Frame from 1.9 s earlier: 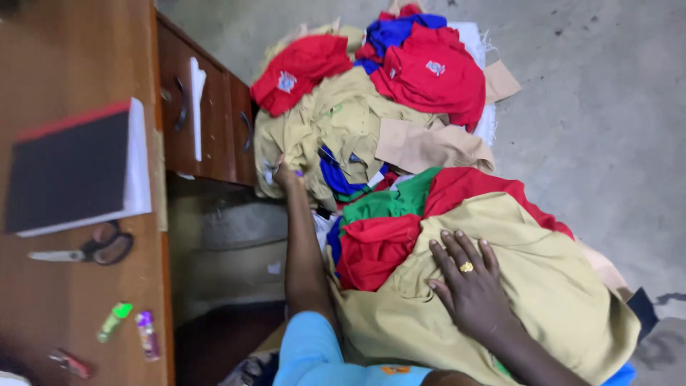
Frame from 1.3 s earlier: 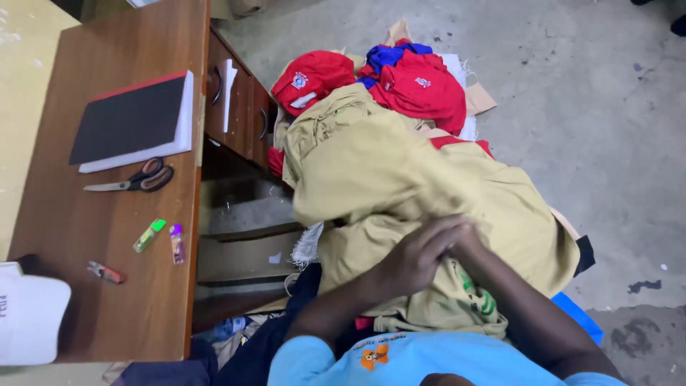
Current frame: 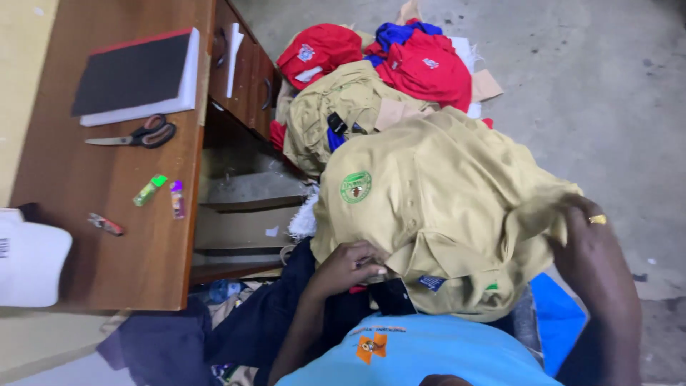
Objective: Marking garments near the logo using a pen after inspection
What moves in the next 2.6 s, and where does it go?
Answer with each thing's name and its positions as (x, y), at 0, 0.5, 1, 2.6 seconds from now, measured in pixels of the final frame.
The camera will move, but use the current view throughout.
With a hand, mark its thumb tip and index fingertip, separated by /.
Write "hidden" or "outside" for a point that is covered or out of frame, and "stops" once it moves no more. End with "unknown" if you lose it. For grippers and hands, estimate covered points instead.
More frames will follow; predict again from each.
khaki polo shirt with green round logo: (434, 209) (430, 202) (431, 220) (450, 206)
left hand: (384, 271)/(386, 255) (327, 267)/(326, 261) (420, 305)/(417, 301) (409, 255)/(400, 258)
right hand: (550, 239)/(558, 218) (423, 270)/(410, 250) (579, 187)/(565, 173) (475, 255)/(444, 235)

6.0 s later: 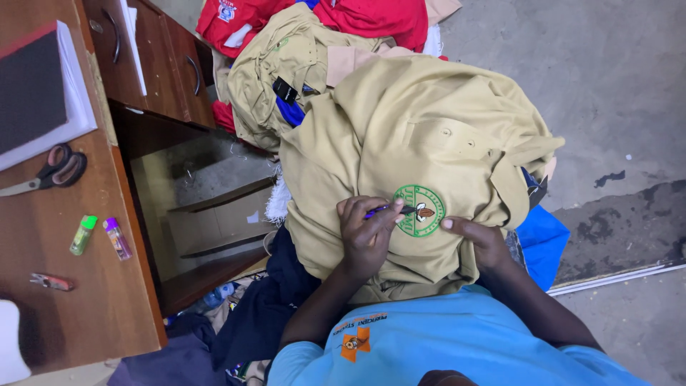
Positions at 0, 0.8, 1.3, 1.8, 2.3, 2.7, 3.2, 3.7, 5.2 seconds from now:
right hand: (443, 228)/(440, 203) (450, 237)/(451, 216) (449, 234)/(447, 216) (447, 234)/(446, 216) (444, 236)/(443, 218) (444, 234)/(443, 216) (446, 232)/(445, 215) (448, 230)/(447, 213) (449, 224)/(448, 204)

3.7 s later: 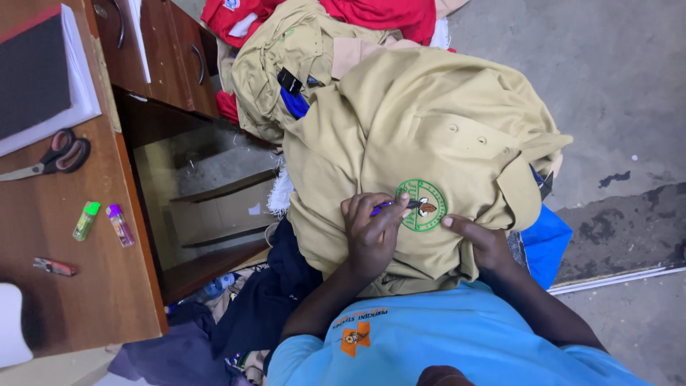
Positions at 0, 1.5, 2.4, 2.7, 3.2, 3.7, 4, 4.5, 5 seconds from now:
purple pen-like tool with dark tip: (390, 206) (398, 209) (398, 205) (399, 205) (397, 208) (395, 212) (397, 210) (417, 225) (417, 207)
left hand: (408, 209)/(409, 196) (415, 220)/(418, 202) (415, 221)/(418, 204) (417, 220)/(420, 204) (417, 216)/(417, 201) (414, 216)/(414, 204) (415, 214)/(415, 202) (433, 236)/(438, 215) (435, 220)/(440, 196)
right hand: (454, 225)/(452, 208) (454, 219)/(454, 199) (451, 224)/(452, 203) (452, 226)/(451, 205) (451, 224)/(448, 208) (456, 234)/(453, 219) (460, 232)/(456, 217) (468, 225)/(464, 209) (465, 216)/(463, 200)

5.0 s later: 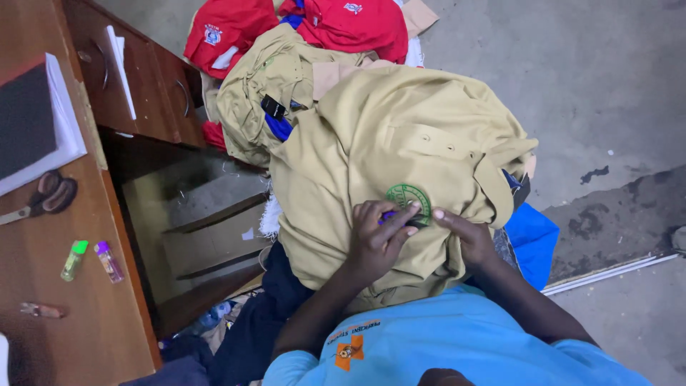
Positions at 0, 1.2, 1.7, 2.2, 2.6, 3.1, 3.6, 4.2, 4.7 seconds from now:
purple pen-like tool with dark tip: (397, 218) (384, 197) stops
left hand: (416, 229)/(418, 205) (400, 205)/(401, 185) (398, 202)/(400, 188) (397, 202)/(399, 187) (394, 205)/(398, 188) (398, 202)/(400, 190) stops
right hand: (448, 223)/(444, 208) (441, 205)/(437, 189) (436, 205)/(434, 188) (433, 207)/(431, 189) (429, 207)/(427, 188) (426, 206)/(424, 186) (433, 208)/(431, 189) (439, 213)/(436, 196) (439, 213)/(435, 196)

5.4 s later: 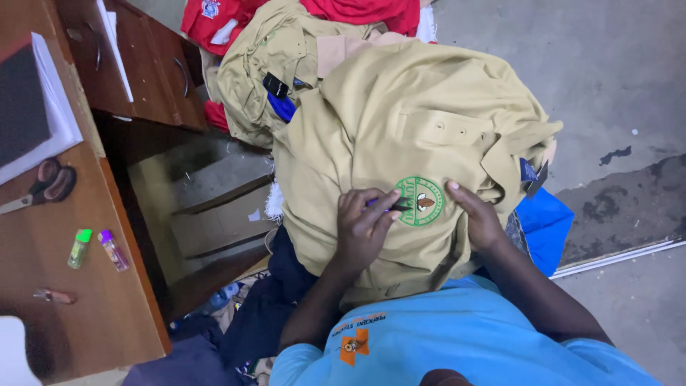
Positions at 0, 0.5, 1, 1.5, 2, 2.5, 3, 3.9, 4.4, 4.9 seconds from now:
purple pen-like tool with dark tip: (386, 204) (400, 243) (391, 239) (389, 238) (389, 239) (386, 240) (384, 239) (383, 237) (387, 234) hidden
left hand: (398, 211)/(399, 190) (416, 250)/(410, 228) (400, 244)/(391, 224) (399, 242)/(389, 221) (397, 243)/(389, 224) (391, 246)/(384, 229) (391, 244)/(383, 225) (387, 243)/(381, 227) (387, 240)/(381, 224) (343, 186)/(331, 164)
right hand: (461, 190)/(449, 181) (457, 209)/(445, 191) (459, 230)/(445, 214) (458, 231)/(444, 215) (453, 231)/(439, 214) (449, 230)/(433, 213) (442, 231)/(427, 214) (435, 233)/(418, 216) (433, 232)/(417, 214) (441, 250)/(429, 242)

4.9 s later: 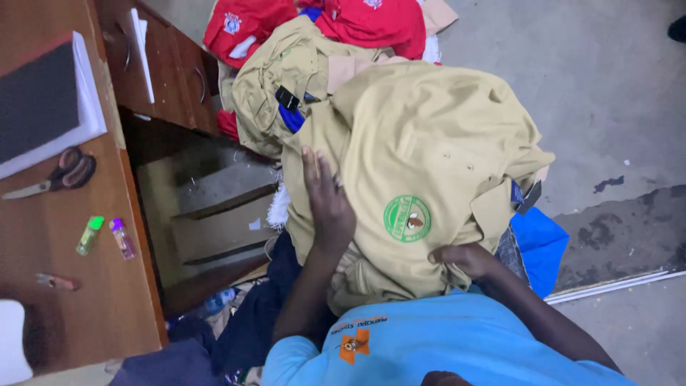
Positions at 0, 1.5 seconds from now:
khaki polo shirt with green round logo: (409, 182) (409, 166)
left hand: (354, 187)/(344, 165) (362, 205)/(366, 178)
right hand: (442, 261)/(431, 253) (395, 167)/(378, 176)

